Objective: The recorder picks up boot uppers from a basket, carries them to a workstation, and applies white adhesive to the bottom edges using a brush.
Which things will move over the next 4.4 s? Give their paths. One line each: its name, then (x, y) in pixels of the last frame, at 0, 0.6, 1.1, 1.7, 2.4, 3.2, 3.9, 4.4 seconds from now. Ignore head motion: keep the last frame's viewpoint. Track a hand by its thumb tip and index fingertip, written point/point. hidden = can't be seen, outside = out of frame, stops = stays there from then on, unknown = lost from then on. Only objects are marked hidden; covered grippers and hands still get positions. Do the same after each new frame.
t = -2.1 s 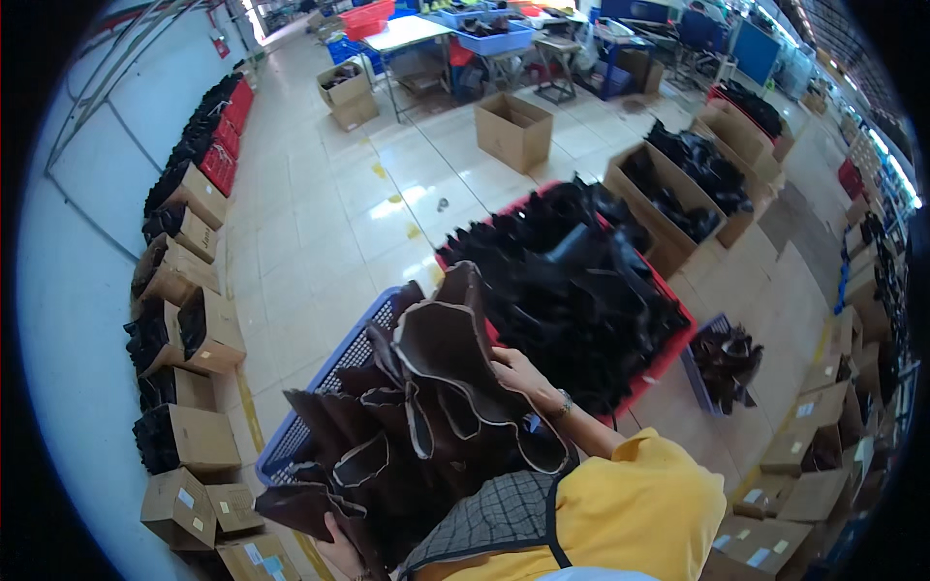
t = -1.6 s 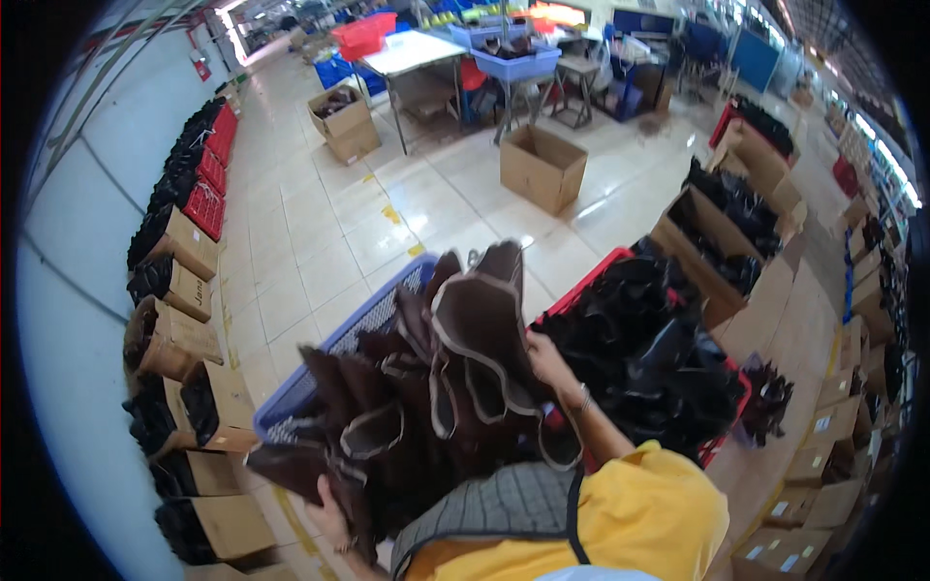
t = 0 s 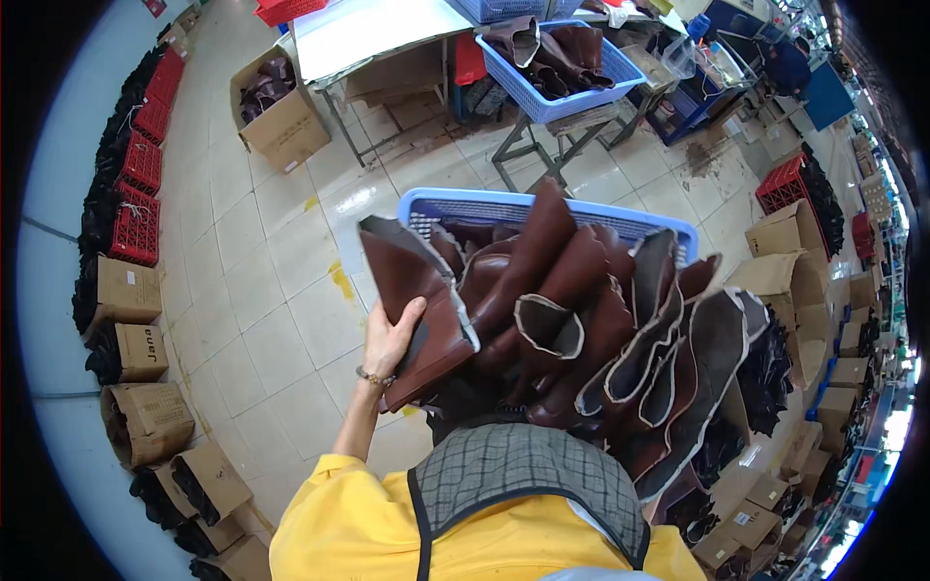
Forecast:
blue plastic basket of brown boot uppers: (545, 305) (575, 295) (641, 299) (587, 246) (581, 245) (594, 247) stops
brown leather boot upper: (705, 378) (717, 375) (740, 383) (628, 251) (610, 238) (629, 233) (641, 242) (641, 242)
left hand: (418, 303)/(407, 291) (471, 274)/(456, 266) (603, 246)/(581, 243) (555, 257)/(532, 263) (569, 262)/(546, 253) (506, 259)/(497, 259) (524, 315)/(525, 313) (509, 302)/(516, 299)
right hand: (650, 344)/(642, 336) (660, 347)/(652, 345) (688, 327)/(682, 328) (635, 245)/(633, 241) (613, 230)/(615, 233) (633, 230)/(642, 233) (644, 396)/(641, 399) (484, 483)/(480, 482)

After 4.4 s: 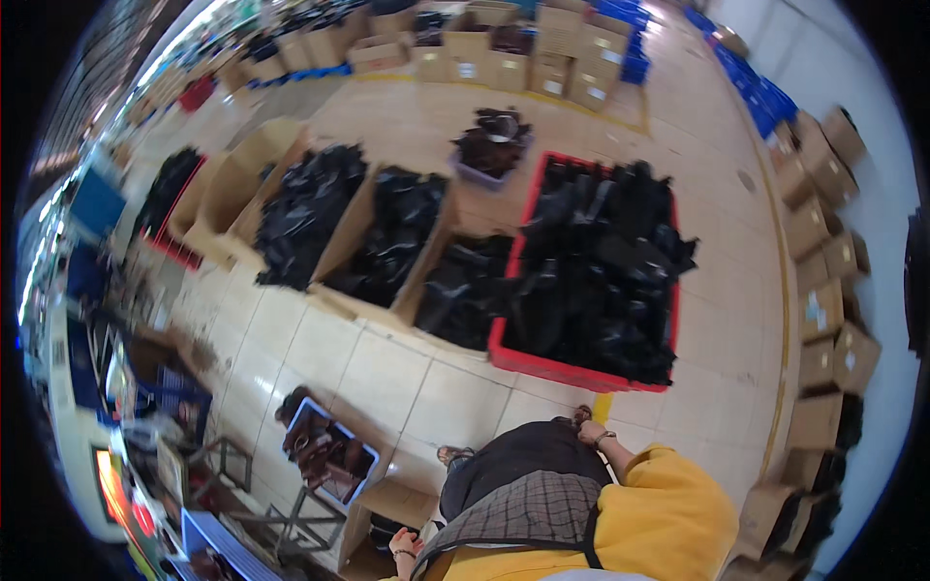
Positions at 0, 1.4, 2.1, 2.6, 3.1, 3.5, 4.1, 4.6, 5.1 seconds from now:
lavender-blue plastic basket of brown boot uppers: (490, 151) (490, 151) (490, 151) (490, 151) (490, 151) (490, 151) (496, 138) (547, 83) (661, 110)
brown leather boot upper: hidden hidden hidden hidden (509, 118) (509, 118) (505, 101) (521, 44) (603, 68)
left hand: (412, 529)/(407, 521) (660, 357)/(651, 364) (654, 220)/(650, 230) (653, 208)/(655, 217) (574, 173)/(568, 177) (490, 181)/(488, 188) (490, 179)/(489, 184) (574, 133)/(567, 136) (710, 150)/(706, 151)
right hand: (572, 433)/(575, 430) (759, 313)/(756, 313) (731, 213)/(731, 216) (653, 120)/(650, 123) (615, 112)/(617, 116) (527, 115)/(534, 124) (503, 101)/(504, 110) (521, 45)/(524, 53) (602, 74)/(604, 83)

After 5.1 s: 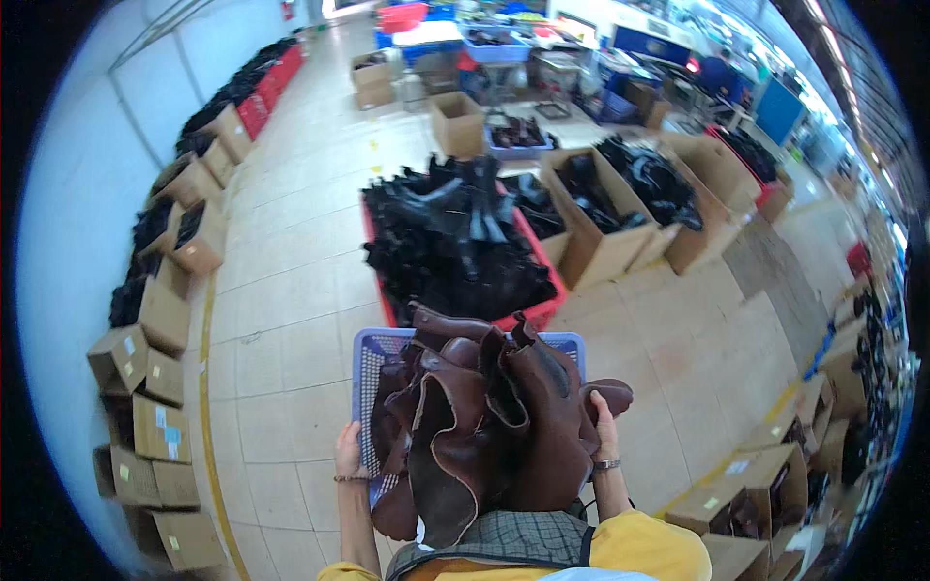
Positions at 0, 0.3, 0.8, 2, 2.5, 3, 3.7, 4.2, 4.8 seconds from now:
lavender-blue plastic basket of brown boot uppers: (469, 421) (353, 422) (265, 341) (315, 126) (384, 95) (462, 84) (525, 76) (537, 108) (523, 165)
brown leather boot upper: (603, 397) (465, 356) (335, 270) (378, 114) (433, 106) (518, 94) (580, 82) (587, 120) (567, 171)
left hand: (358, 423)/(366, 419) (279, 468)/(283, 463) (218, 421)/(223, 414) (274, 147)/(278, 145) (354, 99)/(357, 99) (422, 88)/(425, 87) (485, 83)/(484, 84) (488, 119)/(492, 122) (482, 184)/(488, 185)
right hand: (596, 391)/(582, 393) (454, 354)/(448, 361) (310, 260)/(313, 269) (373, 113)/(372, 118) (431, 103)/(433, 109) (516, 98)/(513, 102) (579, 87)/(573, 90) (580, 112)/(575, 117) (559, 160)/(557, 166)

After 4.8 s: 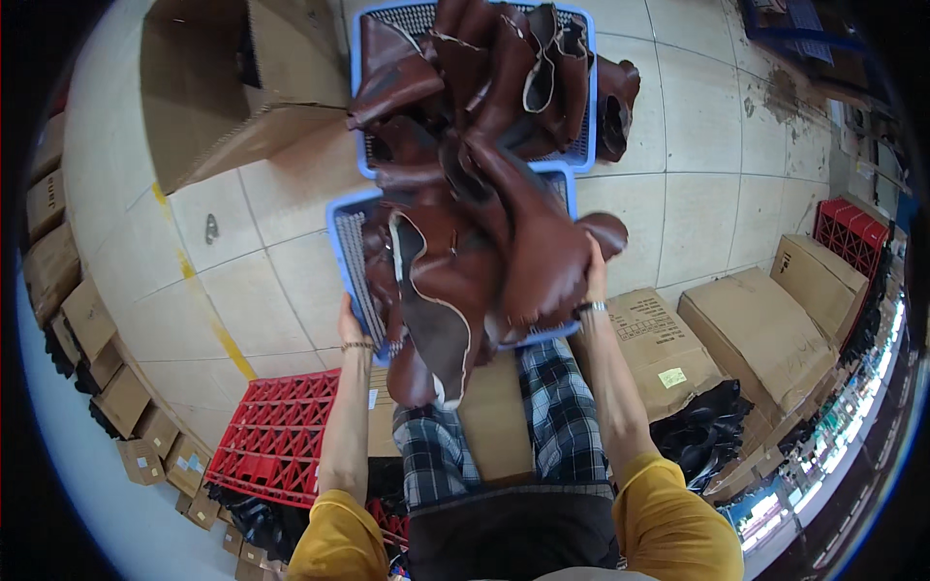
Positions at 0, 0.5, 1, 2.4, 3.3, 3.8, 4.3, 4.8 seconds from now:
lavender-blue plastic basket of brown boot uppers: (458, 264) (465, 216) stops
brown leather boot upper: (616, 106) (616, 106) (616, 106) (616, 106) (678, 87) (527, 74) stops
brown leather boot upper: (599, 237) (603, 126) (470, 173) (494, 83) (494, 83) hidden hidden hidden
brown leather boot upper: hidden hidden hidden (497, 211) (433, 218) (410, 96) (414, 88) (414, 88)
left hand: (345, 291)/(362, 287) (319, 244)/(316, 246) (498, 237)/(467, 158) (438, 330)/(470, 312) (308, 313)/(310, 301) (410, 126)/(412, 121) (350, 215)/(342, 191) (399, 431)/(403, 414)
right hand: (587, 239)/(576, 233) (643, 215)/(637, 210) (518, 240)/(531, 234) (603, 91)/(643, 52) (690, 120)/(703, 101) (546, 75)/(572, 23) (611, 254)/(630, 227) (637, 437)/(638, 432)

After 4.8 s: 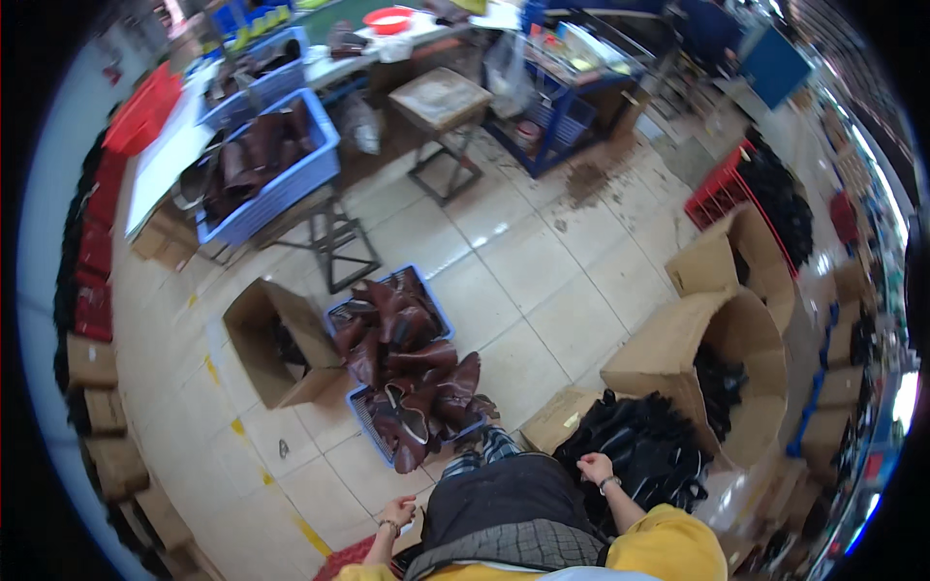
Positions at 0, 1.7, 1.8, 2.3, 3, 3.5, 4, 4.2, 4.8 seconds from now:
brown boot upper with black elastic panel: hidden (448, 15) (448, 15) (448, 15) (448, 15) (448, 15) (448, 15) (448, 15) (461, 34)
left hand: (412, 504)/(414, 498) (413, 269)/(413, 265) (405, 220)/(405, 216) (358, 123)/(359, 122) (308, 59)/(314, 62) (333, 42)/(338, 48) (328, 51)/(318, 56) (336, 66)/(316, 78) (324, 66)/(326, 70)
right hand: (576, 463)/(580, 462) (570, 242)/(570, 242) (554, 216)/(555, 217) (480, 136)/(480, 138) (462, 126)/(468, 128) (445, 32)/(446, 34) (428, 17)/(421, 12) (429, 11)/(423, 5) (469, 27)/(487, 29)

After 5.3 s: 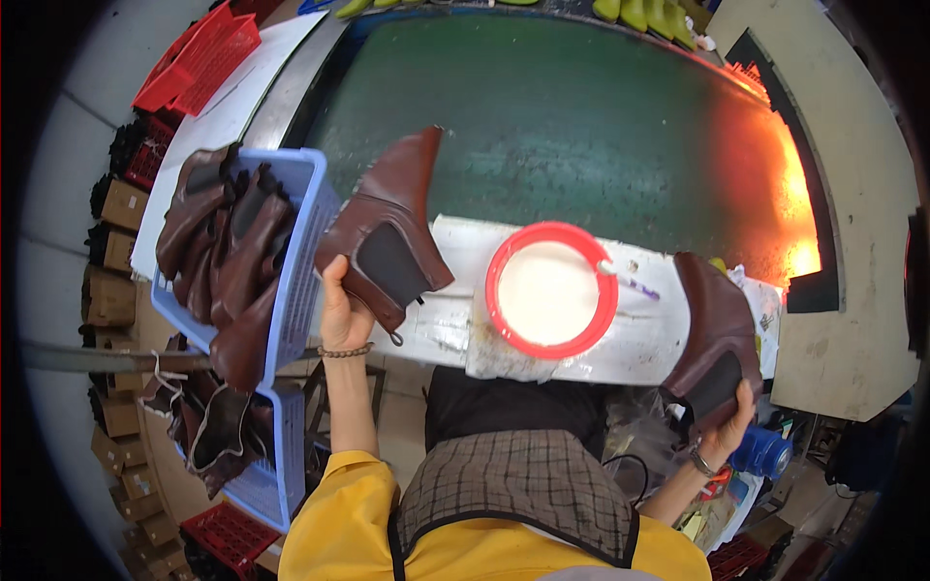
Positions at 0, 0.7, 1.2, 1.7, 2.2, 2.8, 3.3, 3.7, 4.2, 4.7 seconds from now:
brown boot upper with black elastic panel: (387, 235) (476, 100) (457, 97) (487, 161) (484, 153) stops
brown boot upper with black elastic panel: (715, 346) (636, 158) (592, 117) (512, 56) stops
brown boot upper with black elastic panel: (201, 189) (201, 189) (201, 189) (201, 189) (201, 189) (185, 162) (304, 280) (410, 264) (411, 246) (405, 253)
green shoe last: (731, 331) (731, 331) (731, 331) (731, 331) (731, 331) (731, 331) (731, 331) (731, 331) (738, 319) (702, 200)
left hand: (343, 251)/(365, 233) (447, 98)/(460, 98) (425, 104)/(441, 102) (460, 160)/(453, 160) (246, 208)/(227, 186) (156, 202)/(141, 187) (239, 257)/(247, 247) (393, 219)/(407, 182) (392, 274)/(385, 244) (396, 288)/(401, 265)
right hand: (744, 383)/(743, 365) (677, 159)/(673, 154) (627, 103)/(622, 102) (570, 90)/(573, 90) (656, 285)/(659, 273) (628, 298)/(650, 284) (622, 298)/(648, 284) (659, 317)/(688, 303) (725, 347)/(751, 303) (704, 201)/(712, 179)

